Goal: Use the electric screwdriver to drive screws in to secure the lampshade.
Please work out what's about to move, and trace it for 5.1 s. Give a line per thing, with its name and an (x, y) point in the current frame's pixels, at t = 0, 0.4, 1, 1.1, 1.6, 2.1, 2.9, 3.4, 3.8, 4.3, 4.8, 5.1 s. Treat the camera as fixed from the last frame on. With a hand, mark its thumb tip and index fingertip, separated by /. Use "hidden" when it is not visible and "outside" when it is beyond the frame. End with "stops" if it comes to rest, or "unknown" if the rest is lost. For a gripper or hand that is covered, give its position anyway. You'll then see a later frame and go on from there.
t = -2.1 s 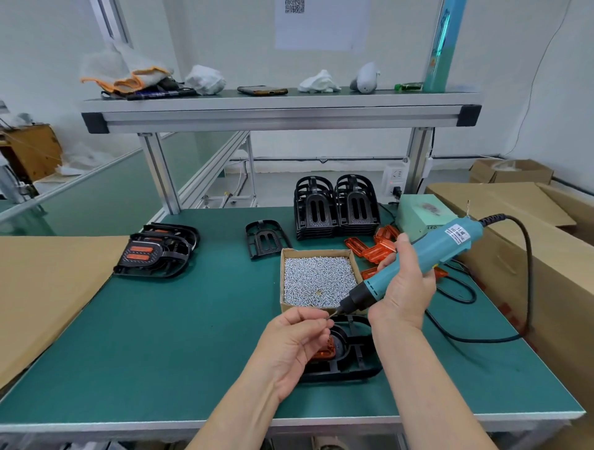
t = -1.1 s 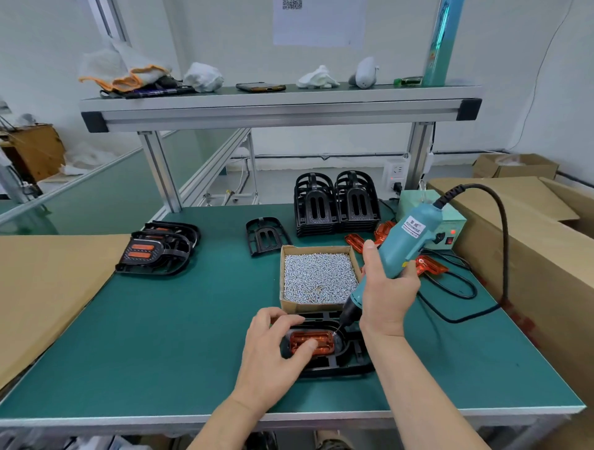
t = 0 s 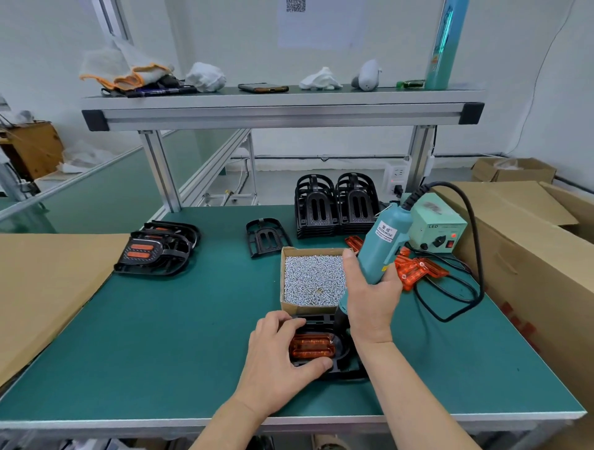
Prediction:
teal electric screwdriver: (375, 259) (372, 256) (378, 261) (375, 257) (406, 275) (394, 278) (388, 275) (388, 275) (388, 275) (390, 274) (388, 266) (388, 265)
left hand: (332, 361)/(309, 318) (331, 359)/(308, 320) (330, 358)/(310, 319) (330, 358)/(311, 319) (329, 357)/(310, 320) (327, 350)/(309, 313) (290, 280)/(300, 285) (308, 275)/(306, 277) (297, 275)/(307, 279) (303, 275)/(311, 277) (322, 306)/(315, 299) (305, 311)/(304, 309)
right hand: (347, 251)/(357, 264) (342, 253)/(352, 264) (350, 252)/(354, 261) (347, 249)/(353, 259) (415, 258)/(404, 261) (394, 263)/(388, 264) (387, 263)/(383, 264) (388, 262)/(382, 264) (387, 262)/(382, 262) (384, 263)/(385, 263) (377, 245)/(380, 250) (378, 244)/(382, 249)

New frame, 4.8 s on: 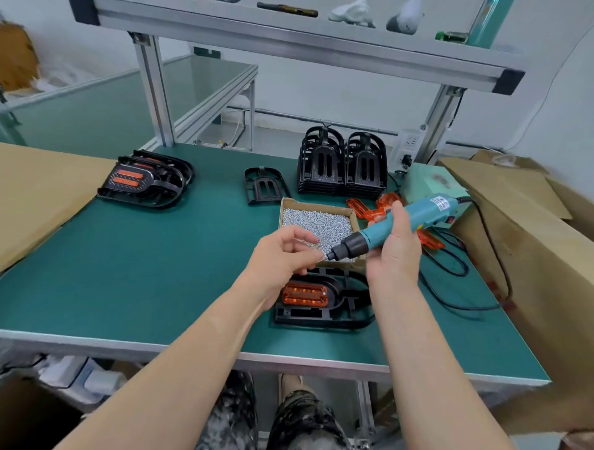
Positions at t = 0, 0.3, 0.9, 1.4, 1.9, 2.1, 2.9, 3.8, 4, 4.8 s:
teal electric screwdriver: (394, 226) (396, 226) (387, 229) (378, 236) (373, 241) (373, 237) (358, 212) (335, 204) (333, 204) (338, 205)
left hand: (322, 257)/(316, 248) (307, 257)/(306, 256) (301, 262)/(297, 256) (296, 267)/(293, 259) (295, 267)/(299, 270) (293, 270)/(299, 268) (310, 323)/(287, 262) (310, 321)/(288, 263) stops
right hand: (387, 204)/(390, 209) (390, 202)/(393, 208) (383, 208)/(383, 215) (373, 215)/(374, 220) (369, 220)/(367, 225) (368, 218)/(368, 224) (340, 196)/(347, 208) (309, 200)/(323, 208) (309, 201)/(321, 213) (319, 195)/(323, 205)

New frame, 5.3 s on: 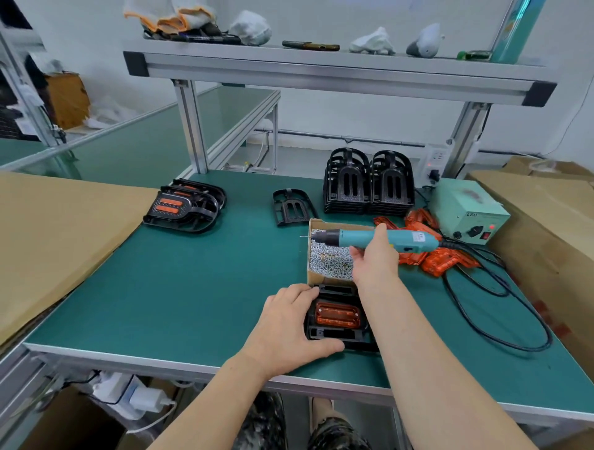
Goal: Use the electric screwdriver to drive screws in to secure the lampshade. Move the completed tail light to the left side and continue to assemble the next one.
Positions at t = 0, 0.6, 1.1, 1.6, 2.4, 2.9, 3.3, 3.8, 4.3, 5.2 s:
black tail light with orange lampshade: (351, 319) (355, 320) (364, 322) (313, 278) (205, 217) (198, 213) (187, 208) (183, 212) (181, 208) (191, 197)
left hand: (344, 342)/(320, 283) (343, 342)/(325, 281) (359, 353)/(349, 325) (300, 310)/(299, 286) (193, 216)/(189, 216) (190, 197)/(194, 195) (176, 187)/(184, 186) (172, 199)/(170, 199) (221, 242)/(181, 208) (229, 226)/(189, 192)
right hand: (378, 223)/(371, 233) (372, 251)/(372, 251) (427, 276)/(419, 266) (426, 277)/(421, 266) (419, 273)/(412, 264) stops

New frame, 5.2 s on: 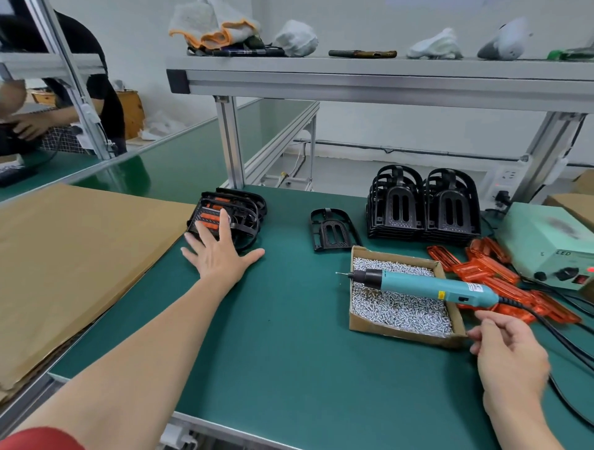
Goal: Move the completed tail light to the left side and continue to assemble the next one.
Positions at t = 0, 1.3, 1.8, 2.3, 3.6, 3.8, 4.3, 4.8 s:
black plastic tail light base: (334, 229) (284, 254) (309, 288) (402, 356) (399, 375) stops
orange translucent lampshade: hidden hidden hidden hidden hidden hidden (484, 269) (459, 280)
left hand: (262, 249)/(223, 212) (273, 280)/(269, 263) (254, 303)/(271, 311) (343, 345)/(351, 366) (336, 319)/(328, 336) (334, 315)/(328, 332) stops
right hand: (488, 324)/(478, 316) (486, 328)/(474, 315) (487, 329)/(474, 316) (492, 333)/(477, 316) (496, 321)/(495, 319) (525, 277)/(518, 270) (500, 277)/(497, 275) (480, 275)/(463, 290)

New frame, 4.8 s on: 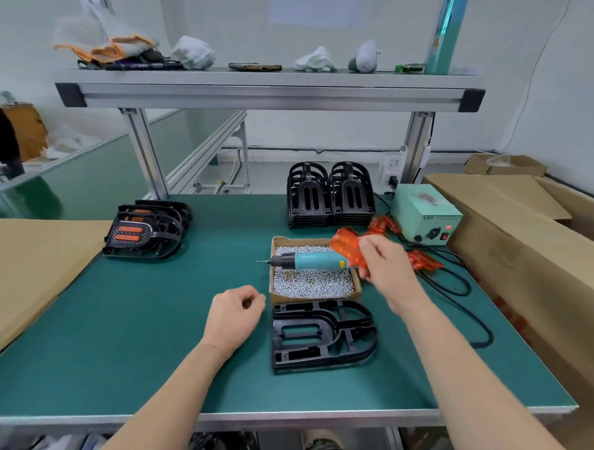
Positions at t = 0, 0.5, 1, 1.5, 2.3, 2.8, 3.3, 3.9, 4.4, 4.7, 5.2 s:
orange translucent lampshade: (350, 248) (312, 288) (305, 302) (289, 301) (295, 316) (298, 333) stops
left hand: (258, 296)/(255, 312) (294, 300)/(290, 264) (293, 310)/(295, 278) (278, 297)/(283, 293) (269, 313)/(277, 313) (283, 329)/(285, 330) (280, 330)/(280, 334) (278, 329)/(279, 333) (268, 326)/(276, 329) (276, 330)/(279, 331) (275, 329)/(275, 333)
right hand: (363, 241)/(353, 255) (321, 275)/(316, 293) (315, 286)/(306, 302) (301, 297)/(297, 296) (306, 306)/(314, 310) (307, 321)/(317, 326) (303, 321)/(311, 324) (308, 322)/(308, 323) (308, 320)/(307, 320) (306, 321)/(305, 319) (311, 318)/(308, 319)

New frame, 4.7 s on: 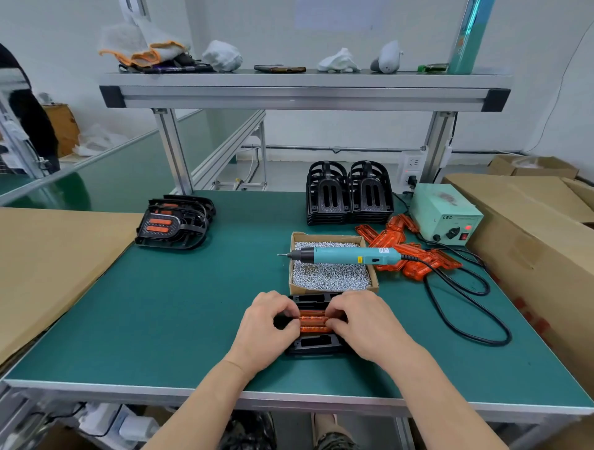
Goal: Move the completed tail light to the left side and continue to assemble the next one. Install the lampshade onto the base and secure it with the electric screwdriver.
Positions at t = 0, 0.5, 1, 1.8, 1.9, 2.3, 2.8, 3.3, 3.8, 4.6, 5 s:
teal electric screwdriver: (345, 255) (345, 255) (345, 255) (394, 238) (402, 240) (403, 247) (417, 253) (416, 254) (416, 257) (419, 260) (419, 262)
left hand: (296, 319)/(298, 320) (295, 318)/(294, 321) (295, 321)/(293, 325) (293, 268)/(298, 268) (308, 266)/(312, 261) (326, 281)/(330, 281) (325, 278)/(325, 278) (334, 301)/(330, 293) (332, 308)/(328, 298) (332, 307)/(326, 301) (333, 310)/(328, 305)
right hand: (323, 312)/(323, 311) (328, 309)/(326, 311) (326, 296)/(321, 298) (395, 217)/(391, 225) (400, 212)/(394, 221) (397, 218)/(397, 229) (410, 222)/(411, 232) (408, 223)/(409, 232) (409, 223)/(411, 233) (410, 227)/(413, 238) (408, 231)/(413, 242)

